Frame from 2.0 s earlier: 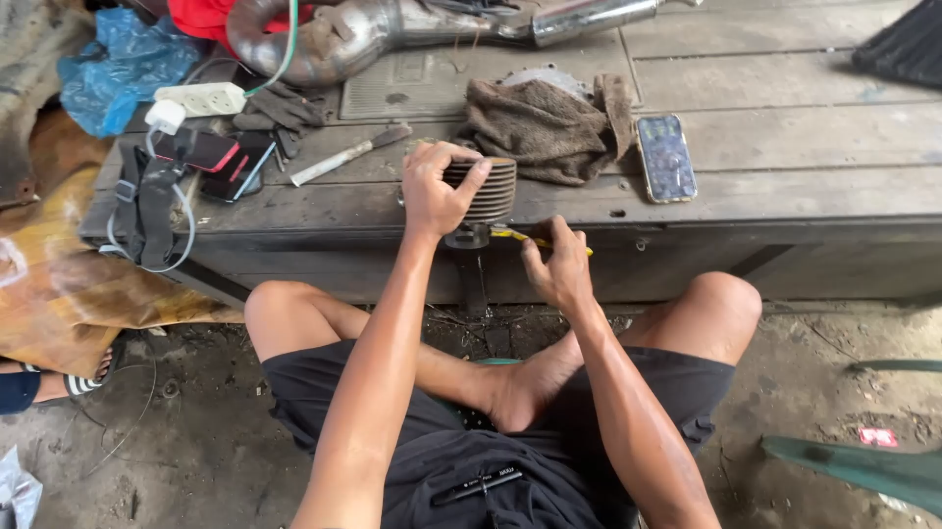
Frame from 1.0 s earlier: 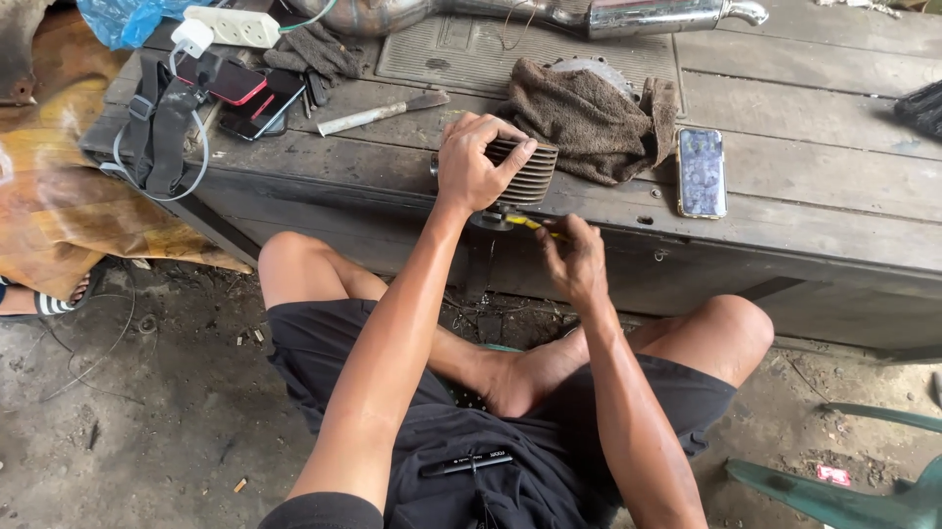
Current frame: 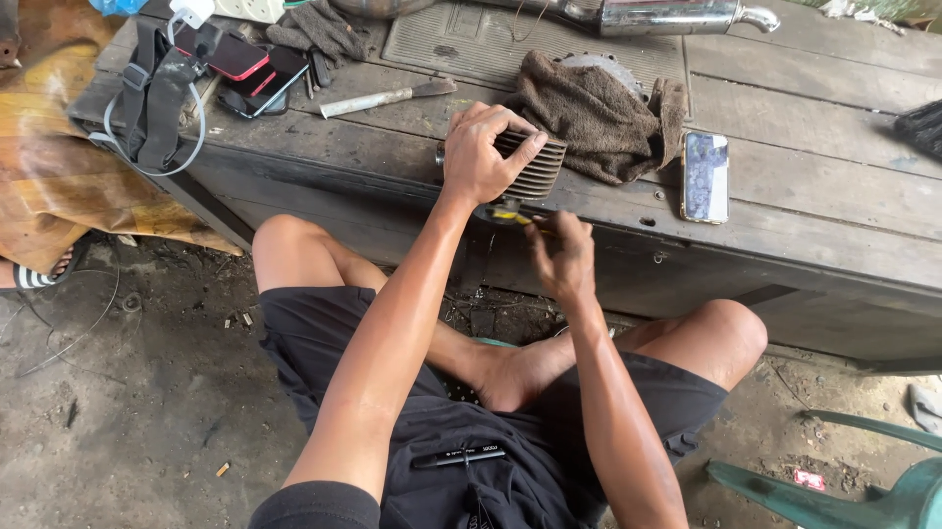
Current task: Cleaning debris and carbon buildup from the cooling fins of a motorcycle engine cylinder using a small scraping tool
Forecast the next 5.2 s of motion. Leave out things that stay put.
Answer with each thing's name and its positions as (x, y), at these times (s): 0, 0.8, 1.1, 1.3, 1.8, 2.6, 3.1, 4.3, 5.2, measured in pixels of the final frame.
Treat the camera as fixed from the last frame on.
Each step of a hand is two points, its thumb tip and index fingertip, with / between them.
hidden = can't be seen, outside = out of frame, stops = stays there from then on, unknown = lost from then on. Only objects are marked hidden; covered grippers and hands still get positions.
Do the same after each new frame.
small yellow-handled brush: (536, 225) (545, 232) (556, 230) (552, 227) (561, 222) (559, 224) (545, 232) (544, 234) (551, 229)
right hand: (532, 230)/(543, 231) (536, 233)/(544, 231) (550, 231)/(557, 236) (546, 231)/(555, 240) (556, 227)/(561, 232) (553, 228)/(562, 239) (541, 236)/(548, 244) (539, 235)/(542, 241) (543, 229)/(552, 241)

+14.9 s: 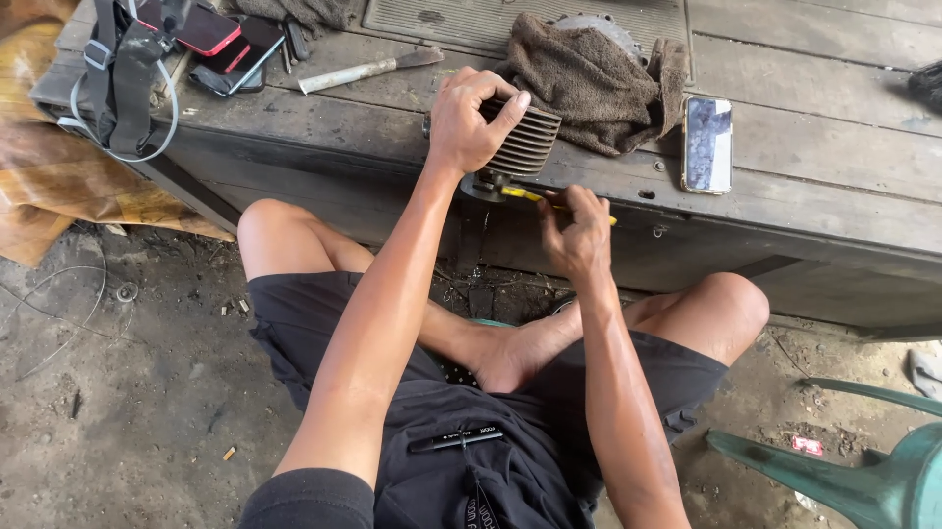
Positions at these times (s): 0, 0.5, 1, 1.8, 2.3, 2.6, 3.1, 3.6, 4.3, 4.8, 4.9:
finned metal engine cylinder: (506, 143) (506, 142) (505, 142) (505, 144) (504, 143) (506, 143) (504, 140) (506, 133) (503, 133) (491, 134) (487, 135)
small yellow-handled brush: (556, 204) (559, 204) (567, 204) (549, 203) (564, 202) (549, 202) (582, 200) (561, 202) (568, 202) stops
left hand: (527, 97)/(519, 107) (526, 98)/(518, 107) (526, 97)/(516, 107) (525, 98)/(517, 108) (526, 97)/(518, 107) (528, 100)/(520, 107) (530, 99)/(520, 108) (537, 79)/(520, 94) (547, 87)/(515, 91) (520, 72)/(498, 83) (518, 76)/(504, 77)
right hand: (544, 202)/(557, 216) (549, 202)/(562, 217) (554, 202)/(568, 215) (540, 203)/(549, 215) (552, 200)/(557, 204) (538, 206)/(549, 214) (574, 197)/(582, 208) (560, 203)/(571, 217) (567, 203)/(579, 217) (575, 197)/(579, 200) (574, 199)/(578, 201)

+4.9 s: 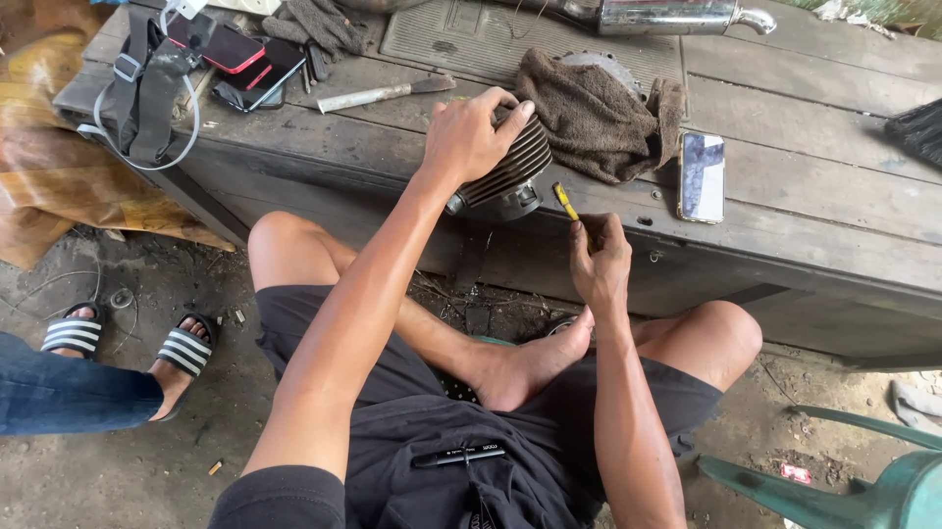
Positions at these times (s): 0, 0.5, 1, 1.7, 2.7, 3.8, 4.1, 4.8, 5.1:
finned metal engine cylinder: (499, 160) (488, 137) (512, 140) (501, 141) (494, 132) (500, 139) (500, 139) (496, 148) (494, 148)
small yellow-handled brush: (577, 222) (601, 211) (604, 213) (585, 197) (590, 177) (568, 179) (545, 233) (566, 192) (553, 233)
left hand: (532, 108)/(516, 107) (454, 75)/(453, 87) (527, 93)/(481, 68) (521, 110)/(486, 78) (528, 121)/(481, 76) (530, 90)/(516, 91) (533, 94)/(518, 89) (529, 130)/(514, 96) (522, 133)/(513, 102)
right hand: (579, 223)/(582, 226) (600, 213)/(602, 215) (604, 215)/(607, 212) (577, 195)/(588, 198) (592, 177)/(605, 186) (567, 194)/(570, 190) (545, 241)/(543, 246) (561, 206)/(564, 209) (551, 243)/(559, 240)

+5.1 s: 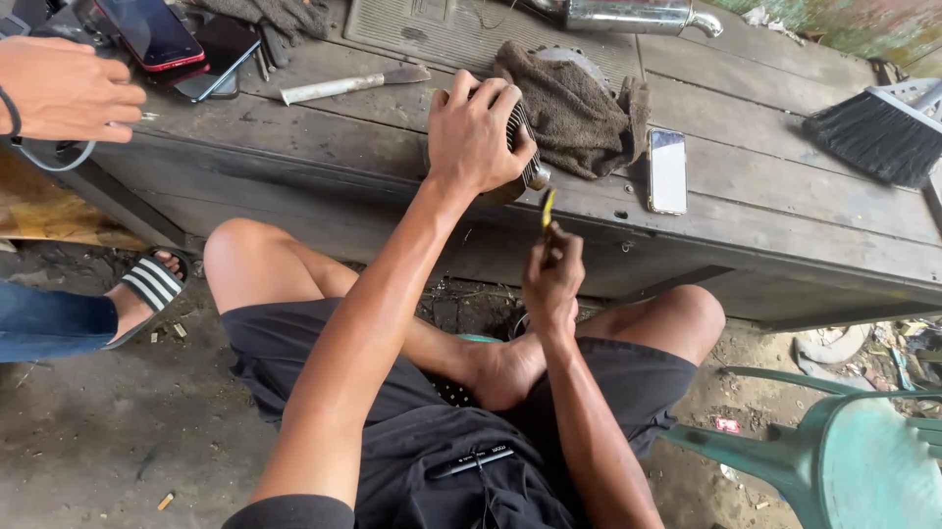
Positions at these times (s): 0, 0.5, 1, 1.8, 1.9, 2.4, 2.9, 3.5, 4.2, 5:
finned metal engine cylinder: (493, 147) (496, 150) (493, 152) (493, 154) (493, 152) (491, 152) (490, 152) (489, 150) (494, 147) (512, 158)
small yellow-handled brush: (546, 231) (547, 222) (542, 221) (546, 216) (534, 225) (520, 235) (538, 222) (519, 237) (541, 239) (563, 232)
left hand: (522, 132)/(513, 99) (523, 133)/(518, 101) (523, 130)/(516, 104) (521, 132)/(516, 102) (522, 130)/(515, 104) (520, 131)/(515, 104) (519, 133)/(516, 106) (522, 129)/(513, 107) (537, 203)/(507, 119) (502, 203)/(541, 102)
right hand: (544, 240)/(551, 237) (546, 234)/(556, 217) (541, 223)/(550, 214) (544, 219)/(555, 210) (532, 227)/(536, 226) (517, 243)/(522, 243) (533, 230)/(542, 227) (517, 241)/(525, 238) (539, 240)/(550, 232) (567, 234)/(575, 224)

